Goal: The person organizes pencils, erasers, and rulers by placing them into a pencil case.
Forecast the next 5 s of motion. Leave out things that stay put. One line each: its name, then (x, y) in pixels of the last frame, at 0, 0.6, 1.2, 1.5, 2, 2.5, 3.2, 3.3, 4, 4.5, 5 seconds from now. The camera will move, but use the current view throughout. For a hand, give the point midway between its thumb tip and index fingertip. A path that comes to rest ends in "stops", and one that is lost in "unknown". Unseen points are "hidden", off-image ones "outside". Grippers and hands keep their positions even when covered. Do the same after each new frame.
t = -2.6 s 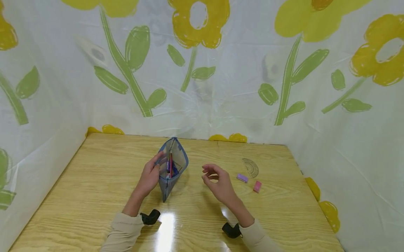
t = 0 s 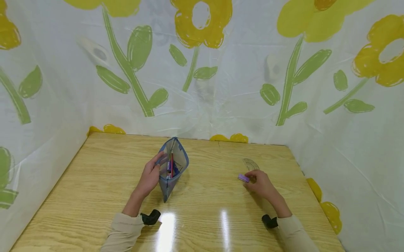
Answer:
purple eraser: (244, 178) (243, 178) (241, 174) (238, 173) (230, 174) (225, 173) (214, 175) (213, 175) (200, 170) (192, 164) (187, 160)
right hand: (244, 181) (245, 180) (241, 178) (238, 177) (231, 178) (226, 176) (215, 178) (213, 178) (200, 173) (192, 168) (188, 163)

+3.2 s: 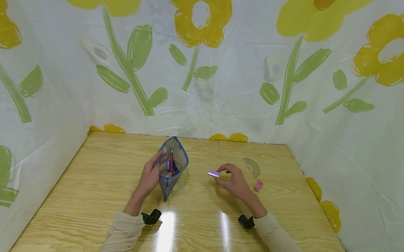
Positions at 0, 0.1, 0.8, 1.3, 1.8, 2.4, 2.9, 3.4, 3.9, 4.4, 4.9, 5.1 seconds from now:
purple eraser: (214, 174) (213, 174) (199, 169) (192, 163) (187, 159) (182, 159) (177, 160) (175, 164) (173, 167) (171, 171) (168, 174) (168, 174)
right hand: (215, 178) (213, 177) (199, 172) (192, 167) (187, 162) (183, 161) (176, 162) (173, 164) (176, 163) (184, 167) (197, 177) (205, 184)

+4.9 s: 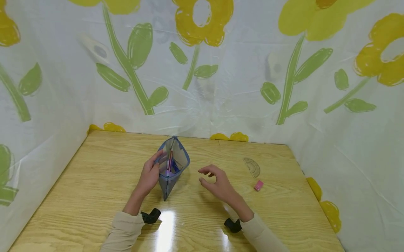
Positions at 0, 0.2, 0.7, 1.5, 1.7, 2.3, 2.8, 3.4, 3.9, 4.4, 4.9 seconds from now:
pink eraser: (259, 185) (259, 185) (259, 185) (259, 185) (259, 185) (259, 185) (258, 185) (258, 185) (257, 183) (249, 181) (237, 180)
right hand: (197, 177) (205, 183) (225, 189) (250, 187) (253, 186) (261, 187) (258, 189) (258, 189) (256, 187) (248, 184) (235, 184)

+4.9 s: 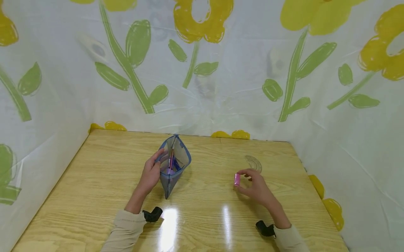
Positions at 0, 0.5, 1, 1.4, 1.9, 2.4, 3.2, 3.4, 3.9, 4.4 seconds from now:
pink eraser: (237, 179) (226, 179) (218, 179) (213, 179) (206, 178) (199, 171) (186, 156) (183, 154) (175, 164) (172, 165)
right hand: (236, 182) (225, 181) (217, 181) (212, 182) (204, 180) (197, 173) (184, 158) (181, 157) stops

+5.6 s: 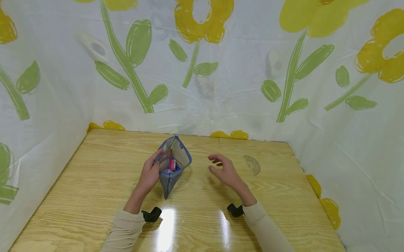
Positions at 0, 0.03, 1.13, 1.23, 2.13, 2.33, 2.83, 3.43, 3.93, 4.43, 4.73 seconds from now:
clear plastic protractor: (252, 165) (252, 165) (252, 165) (252, 165) (252, 164) (251, 163) (248, 163) (249, 165) (241, 166) (226, 166) (216, 165)
right hand: (207, 163) (208, 163) (246, 165) (249, 165) (256, 165) (253, 163) (248, 164) (244, 165) (237, 163) (222, 164) (212, 162)

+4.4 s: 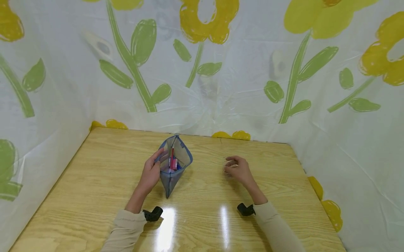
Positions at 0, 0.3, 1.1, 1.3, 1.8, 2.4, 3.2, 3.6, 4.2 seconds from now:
blue mesh pencil case: (175, 165) (175, 165) (174, 165) (174, 165) (173, 166) (172, 166) (179, 165) (183, 167) (183, 168)
pink eraser: (174, 164) (173, 163) (173, 163) (173, 164) (173, 164) (172, 164) (175, 165) (174, 169) (173, 177)
clear plastic protractor: (229, 167) (220, 165) (197, 150) (193, 147) (184, 150) hidden hidden hidden hidden
left hand: (159, 154) (159, 154) (158, 154) (158, 154) (159, 154) (158, 154) (165, 154) (175, 156) (193, 163)
right hand: (224, 164) (215, 162) (191, 145) (186, 143) (178, 147) (177, 149) (202, 159) (214, 166) (224, 169)

